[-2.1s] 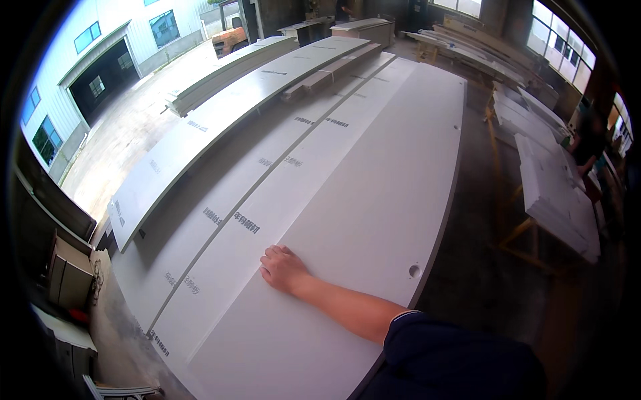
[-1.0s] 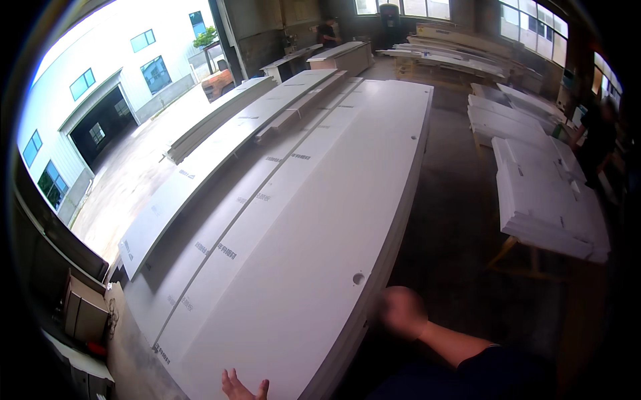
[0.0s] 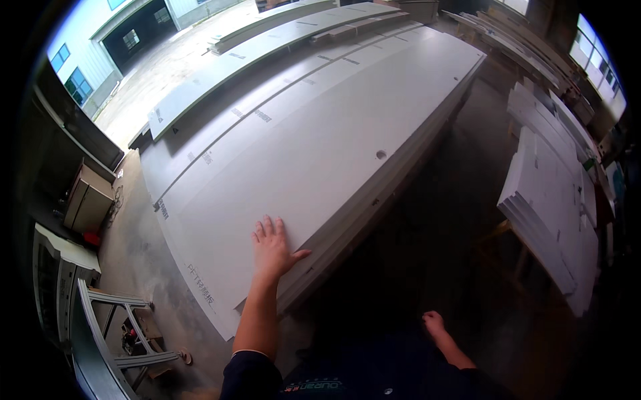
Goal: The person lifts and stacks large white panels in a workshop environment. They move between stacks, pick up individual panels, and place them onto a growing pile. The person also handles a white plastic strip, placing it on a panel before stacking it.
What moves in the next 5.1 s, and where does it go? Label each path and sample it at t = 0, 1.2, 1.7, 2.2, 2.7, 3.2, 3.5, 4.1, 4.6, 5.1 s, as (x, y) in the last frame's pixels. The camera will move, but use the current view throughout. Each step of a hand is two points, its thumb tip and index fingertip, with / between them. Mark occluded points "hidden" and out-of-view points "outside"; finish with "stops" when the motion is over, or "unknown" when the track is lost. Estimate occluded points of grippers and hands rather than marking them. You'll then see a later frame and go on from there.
left hand: (306, 253)/(275, 219) (263, 233)/(266, 240) (285, 235)/(261, 230) (244, 274)/(225, 273) (252, 274)/(233, 264) (258, 277)/(240, 267) (259, 280)/(240, 270) (241, 276)/(229, 270) (312, 218)/(292, 196) (375, 184)/(353, 155)
right hand: (423, 317)/(422, 315) (451, 307)/(451, 305) (463, 309)/(461, 309) (477, 279)/(475, 281) (459, 272)/(458, 270) (434, 280)/(430, 278) (450, 287)/(449, 286) (443, 295)/(442, 293) (428, 274)/(426, 271) (480, 195)/(482, 189)

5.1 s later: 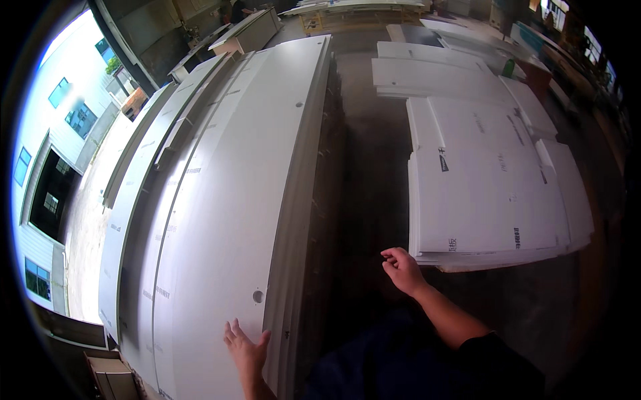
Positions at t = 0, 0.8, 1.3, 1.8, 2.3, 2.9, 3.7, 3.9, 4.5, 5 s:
left hand: (267, 335)/(233, 323) (298, 218)/(279, 202) (290, 222)/(274, 210) (291, 218)/(266, 204) (291, 219)/(268, 207) (290, 216)/(269, 204) (291, 218)/(269, 205) (287, 216)/(267, 205) (253, 235)/(237, 231) (247, 230)/(233, 228)
right hand: (383, 264)/(383, 254) (451, 270)/(464, 272) (450, 263)/(462, 266) (468, 254)/(472, 260) (468, 257)/(471, 262) (470, 249)/(468, 253) (466, 253)/(470, 258) (465, 252)/(471, 258) (464, 256)/(470, 261) (458, 260)/(465, 267)

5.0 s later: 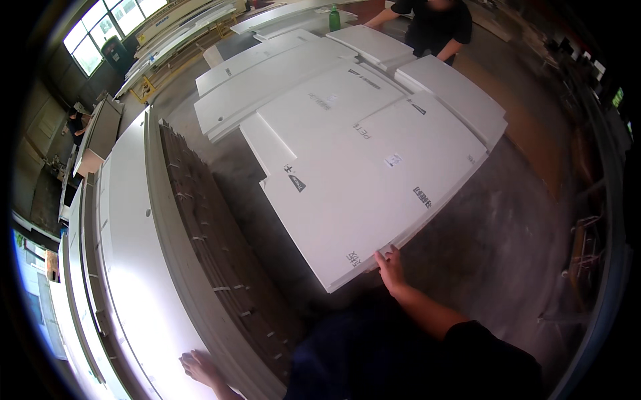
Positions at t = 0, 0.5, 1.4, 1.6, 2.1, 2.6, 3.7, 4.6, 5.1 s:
yellow wheeled cart loaded with white panels: (306, 85) (306, 85) (306, 85) (305, 75) (290, 76) (291, 74) (255, 81) (341, 90) (341, 90)
left hand: (192, 353)/(183, 356) (189, 345)/(179, 349) (175, 335)/(167, 339) (170, 329)/(162, 333) (180, 254)/(178, 249) (157, 111)/(154, 113) (116, 192)/(111, 192) (108, 187)/(104, 186) (104, 187)/(99, 185)
right hand: (377, 253)/(391, 248) (378, 256)/(392, 254) (372, 258)/(387, 256) (372, 256)/(387, 256) (385, 257)/(397, 255) (397, 263)/(407, 268) (299, 218)/(315, 217) (223, 227)/(226, 230) (196, 211)/(201, 212)

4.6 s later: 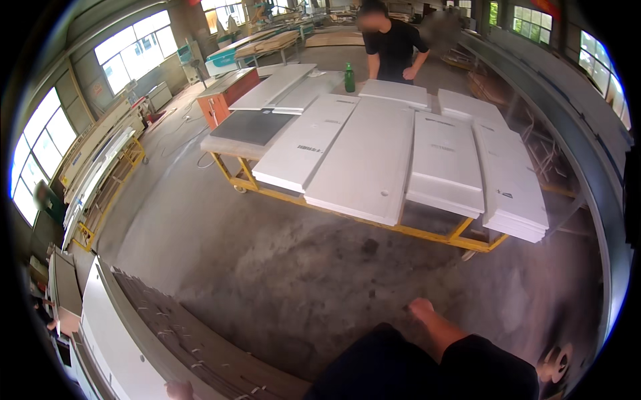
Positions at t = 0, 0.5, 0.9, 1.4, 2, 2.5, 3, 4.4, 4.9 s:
left hand: (189, 382)/(175, 384) (175, 384)/(160, 384) (170, 382)/(159, 383) (165, 380)/(159, 383) (212, 351)/(217, 355) (156, 219)/(158, 223) (154, 219)/(155, 224) (161, 151)/(161, 154) (178, 114)/(179, 115)
right hand: (411, 309)/(412, 310) (376, 320)/(379, 318) (349, 324)/(353, 321) (319, 308)/(324, 307) (210, 232)/(213, 231) (235, 205)/(236, 208) (201, 176)/(204, 178) (199, 130)/(198, 132) (192, 117)/(193, 119)

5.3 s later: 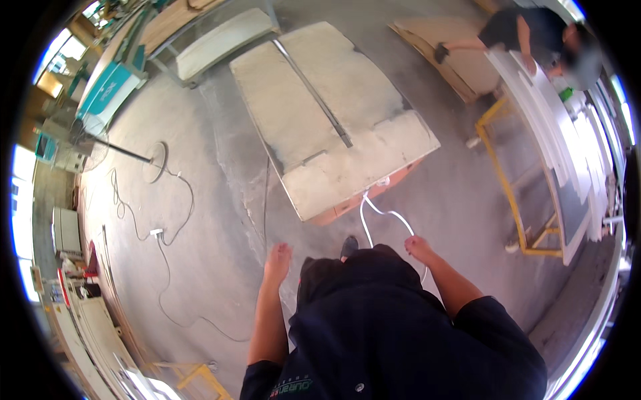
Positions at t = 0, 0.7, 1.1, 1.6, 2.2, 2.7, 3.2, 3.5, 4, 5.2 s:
left hand: (289, 249)/(285, 246) (321, 168)/(316, 156) (315, 164)/(311, 149) (311, 158)/(303, 142) (307, 154)/(299, 141) (308, 153)/(299, 140) (306, 160)/(297, 147) (306, 163)/(298, 150) (305, 167)/(295, 153) (311, 174)/(301, 162)
right hand: (406, 243)/(405, 243) (387, 342)/(385, 341) (377, 333)/(376, 330) (392, 372)/(389, 369) (399, 345)/(398, 342) (402, 373)/(400, 370) (380, 365)/(378, 362) (395, 366)/(393, 363) outside (383, 386)/(382, 383)

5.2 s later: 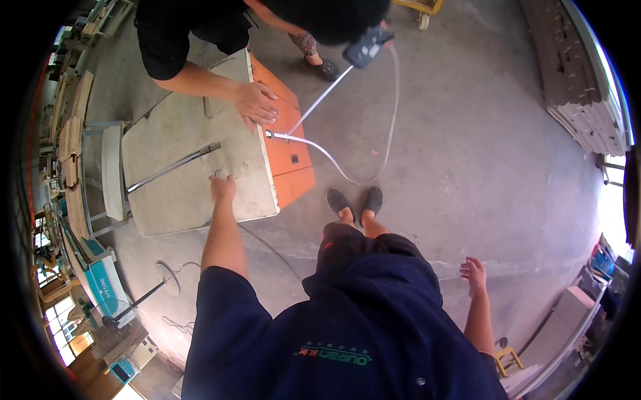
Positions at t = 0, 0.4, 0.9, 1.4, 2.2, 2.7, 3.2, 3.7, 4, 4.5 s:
orange strapping machine with beige top: (215, 148) (215, 148) (215, 148) (215, 148) (202, 153) (236, 169) (293, 177) (385, 193) (436, 193) (488, 229)
left hand: (229, 177)/(215, 178) (220, 172)/(215, 178) (218, 177)/(217, 184) (247, 173)/(246, 183) (254, 179)/(255, 193) (303, 178)/(297, 195) (362, 187)/(350, 204) (434, 203)/(419, 217) (466, 210)/(452, 226) (498, 236)/(487, 250)
right hand: (469, 261)/(466, 259) (469, 261)/(466, 259) (494, 208)/(492, 207) (260, 101)/(253, 96) (237, 129)/(232, 132) (281, 125)/(274, 126) (339, 127)/(331, 129) (416, 143)/(407, 144) (454, 156)/(447, 157) (490, 196)/(483, 192)

